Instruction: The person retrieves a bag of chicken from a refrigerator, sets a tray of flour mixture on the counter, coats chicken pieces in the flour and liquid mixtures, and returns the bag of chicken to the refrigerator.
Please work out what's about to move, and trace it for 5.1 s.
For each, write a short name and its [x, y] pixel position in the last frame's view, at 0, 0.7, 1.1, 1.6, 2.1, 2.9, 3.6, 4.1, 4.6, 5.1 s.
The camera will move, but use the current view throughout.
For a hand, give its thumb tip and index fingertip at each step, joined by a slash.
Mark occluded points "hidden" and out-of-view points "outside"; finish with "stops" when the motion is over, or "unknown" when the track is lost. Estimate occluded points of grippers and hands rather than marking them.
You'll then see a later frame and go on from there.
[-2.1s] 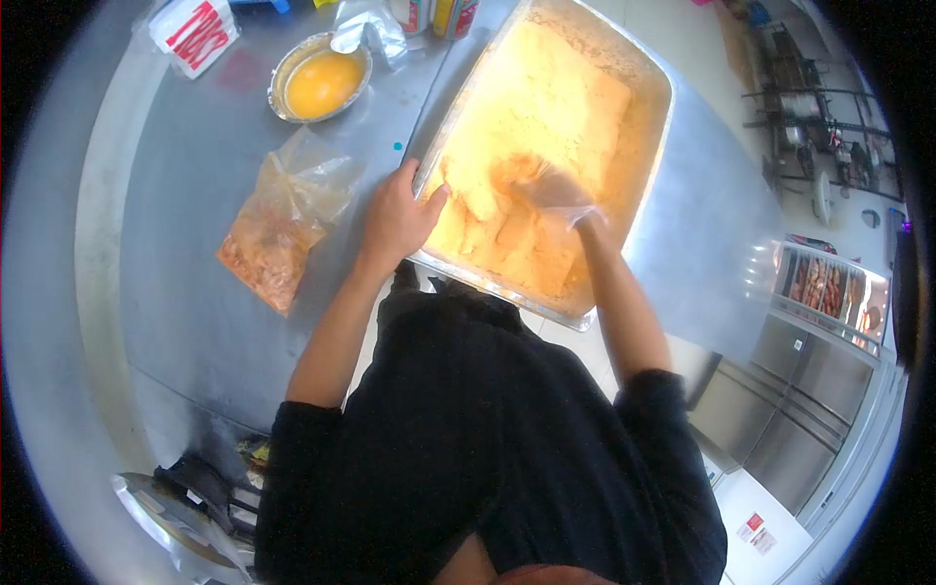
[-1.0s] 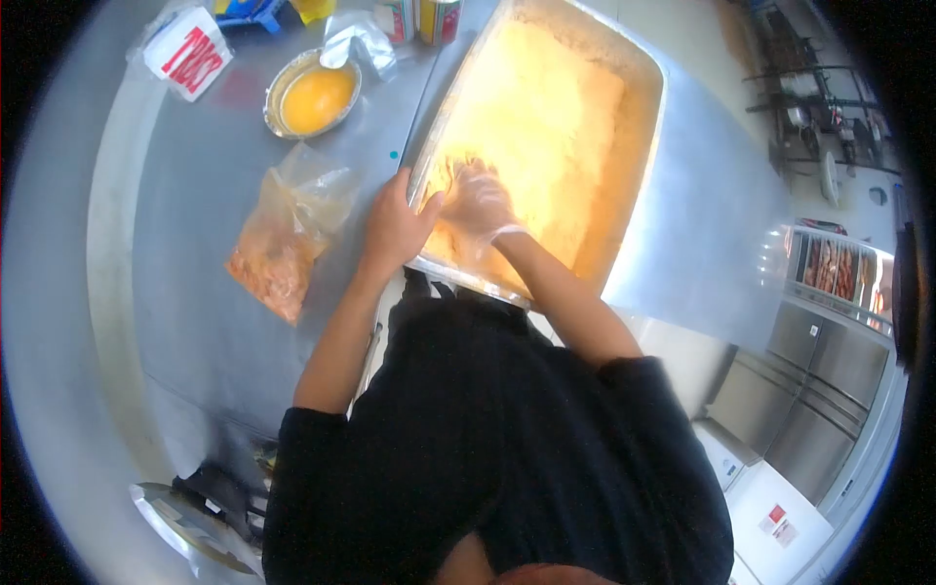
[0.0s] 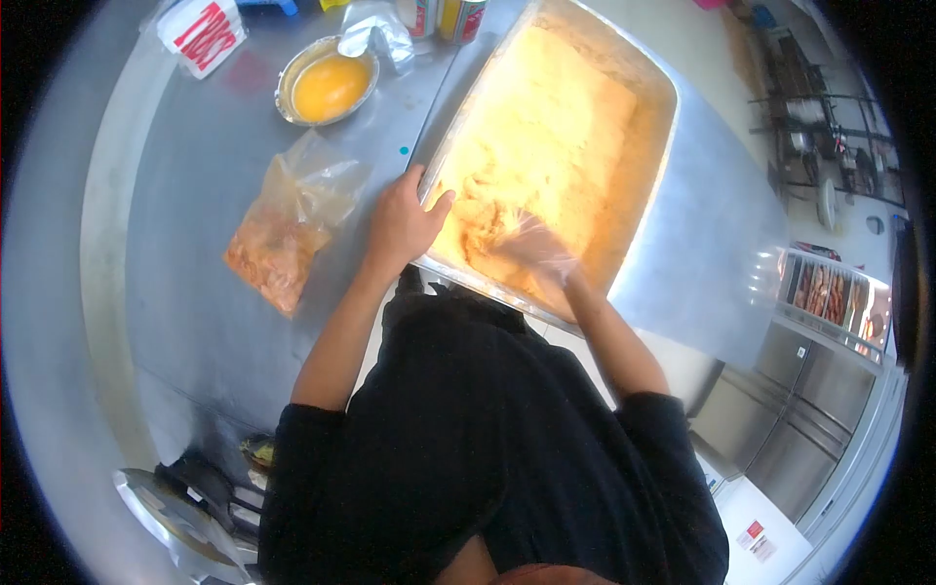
flour-coated chicken piece: [496, 234] [462, 219] [476, 211] [513, 243] [524, 188] [508, 168] [461, 214] [519, 175] [486, 188] [506, 187]
right hand: [483, 242]/[492, 206] [463, 241]/[465, 197] [480, 231]/[481, 198] [494, 255]/[518, 232] [515, 203]/[518, 176] [501, 183]/[497, 158] [460, 236]/[451, 219] [511, 182]/[517, 169] [473, 202]/[487, 187] [505, 202]/[520, 174]

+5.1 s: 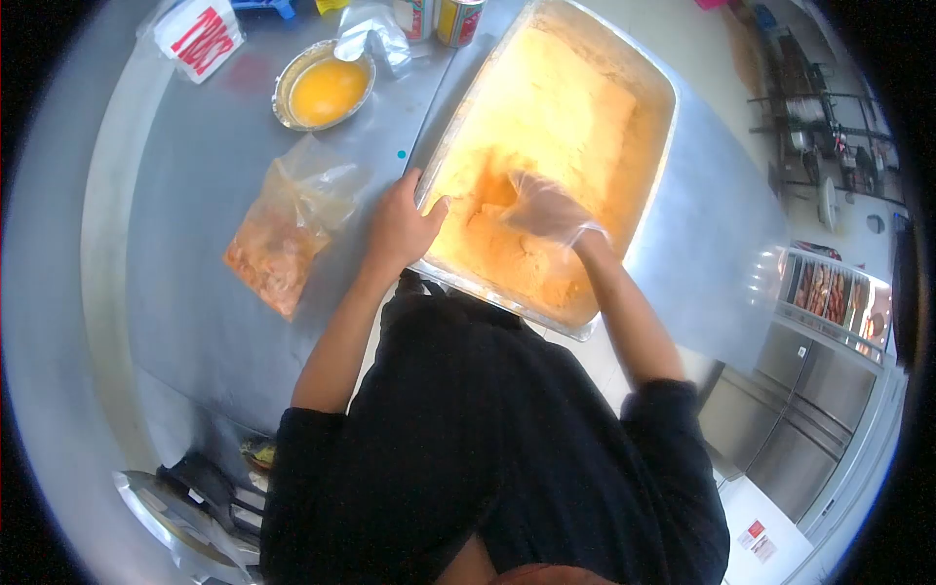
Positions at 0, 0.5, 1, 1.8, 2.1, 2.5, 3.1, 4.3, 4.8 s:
flour-coated chicken piece: [503, 192] [478, 202] [504, 186] [513, 182] [467, 205] [455, 217] [543, 206] [535, 150] [478, 189]
right hand: [502, 207]/[517, 178] [464, 222]/[502, 189] [495, 206]/[513, 188] [506, 186]/[515, 175] [455, 221]/[472, 195] [457, 237]/[463, 211] [517, 222]/[536, 199] [521, 157]/[533, 144] [464, 209]/[474, 172]

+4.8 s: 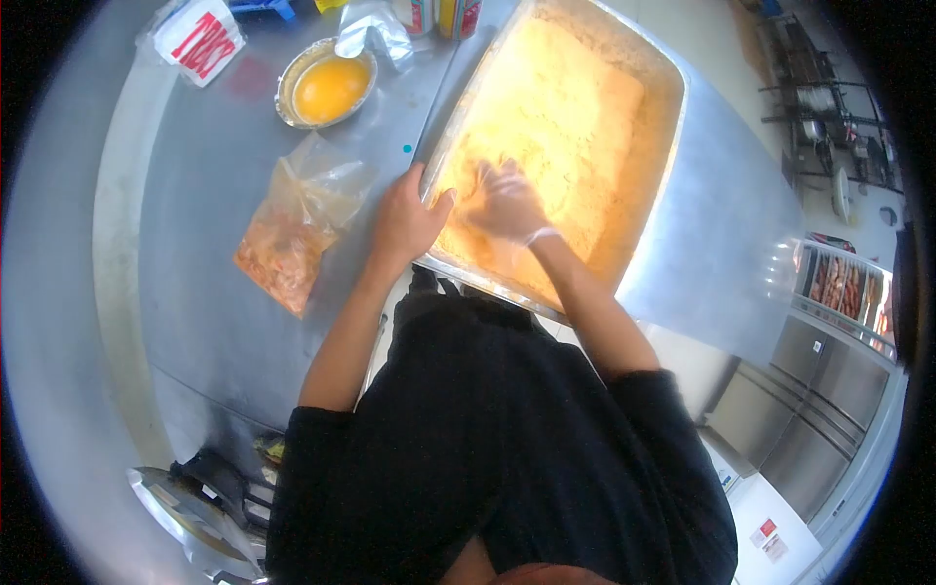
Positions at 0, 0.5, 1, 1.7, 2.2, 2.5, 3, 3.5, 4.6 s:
flour-coated chicken piece: [484, 181] [486, 188] [499, 148] [512, 190] [498, 185] [498, 176] [534, 237] [525, 197] [498, 138]
right hand: [471, 202]/[481, 164] [494, 203]/[494, 180] [488, 173]/[496, 149] [506, 208]/[507, 165] [501, 221]/[479, 193] [508, 188]/[496, 155] [531, 240]/[547, 231] [514, 218]/[522, 192] [484, 152]/[497, 131]

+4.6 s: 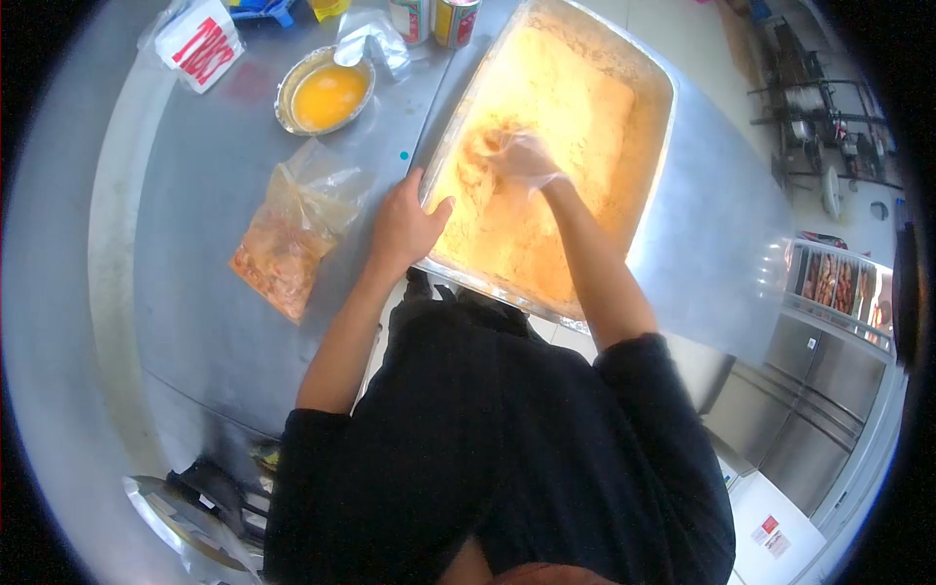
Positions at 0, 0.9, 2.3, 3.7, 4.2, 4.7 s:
metal tray of flour mixture: [547, 162] [547, 161] [547, 162] [552, 157] [554, 153] [579, 155]
flour-coated chicken piece: [493, 145] [519, 213] [523, 181] [526, 180] [499, 186] [516, 149]
right hand: [480, 158]/[492, 138] [514, 201]/[507, 202] [515, 199]/[516, 185] [524, 175]/[522, 151] [499, 180]/[483, 187] [518, 171]/[516, 152]

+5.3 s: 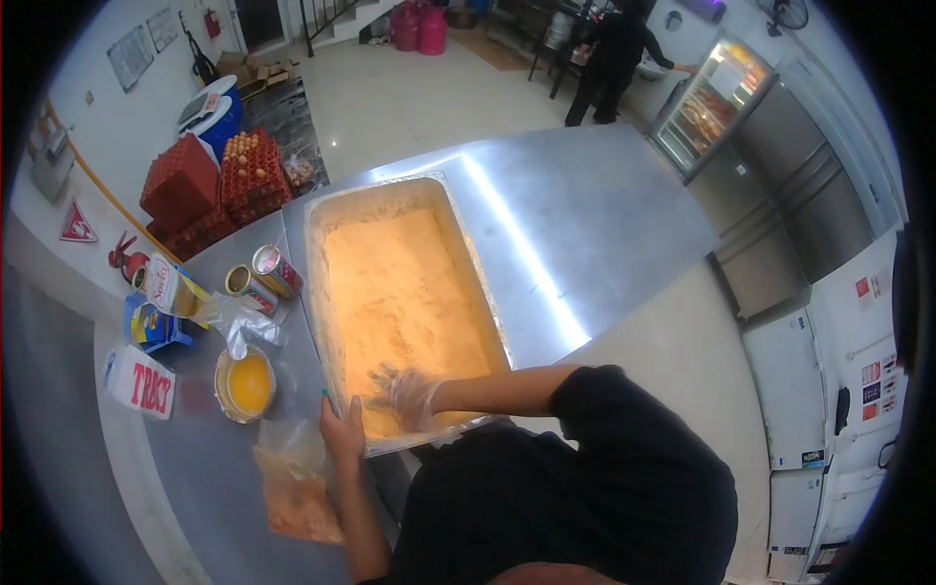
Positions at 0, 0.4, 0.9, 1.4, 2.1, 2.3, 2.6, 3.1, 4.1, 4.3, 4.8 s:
metal tray of flour mixture: [405, 309] [400, 315] [389, 333] [384, 333] [390, 344] [404, 345] [400, 328] [419, 391] outside outside outside
flour-coated chicken piece: [383, 386] [367, 360] [378, 321] [396, 376] [410, 299] [428, 338] hidden hidden hidden hidden hidden
left hand: [356, 398]/[328, 393] [355, 401]/[334, 396] [351, 404]/[333, 402] [349, 409]/[334, 405] [372, 459]/[382, 452] [425, 440]/[436, 432] [438, 419]/[436, 414] [455, 497]/[438, 498] outside outside outside
right hand: [399, 422]/[368, 397] [375, 374]/[361, 359] [358, 341]/[376, 329] [401, 384]/[393, 368] [415, 322]/[414, 302] [432, 341]/[417, 331] [460, 334]/[445, 329] [463, 337]/[442, 328] [465, 540]/[450, 539] outside outside

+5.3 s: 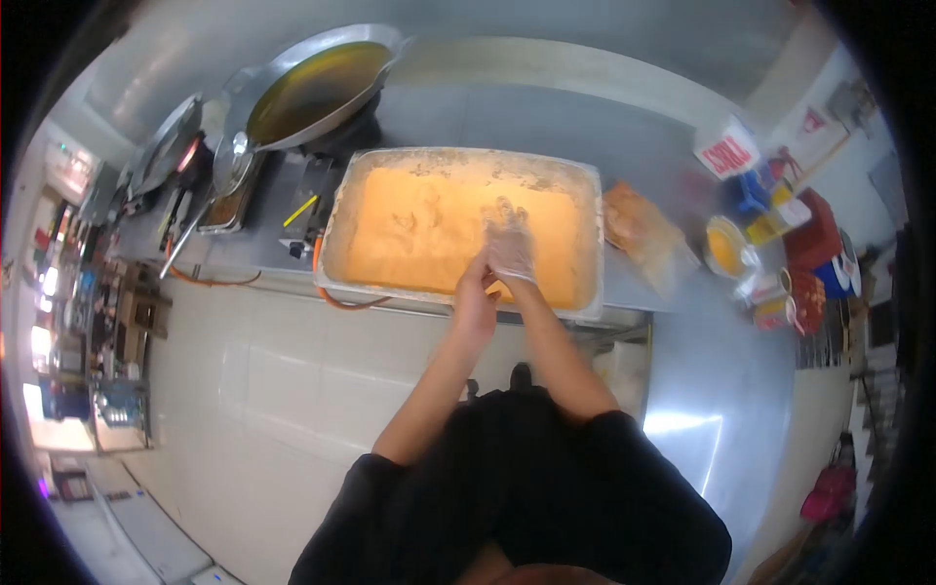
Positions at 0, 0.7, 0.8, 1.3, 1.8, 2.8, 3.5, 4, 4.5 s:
plastic bag of chicken: [645, 237] [645, 237] [645, 237] [645, 237] [639, 233] [514, 463] outside outside outside
left hand: [483, 253]/[497, 253] [493, 227]/[470, 218] [491, 229]/[477, 217] [495, 211]/[474, 193] [482, 221]/[478, 222] [375, 500]/[392, 474] outside outside outside
right hand: [480, 236]/[489, 207] [494, 222]/[494, 213] [500, 228]/[497, 220] [533, 268]/[524, 241] [654, 273]/[663, 250] [517, 501]/[515, 492] outside unknown

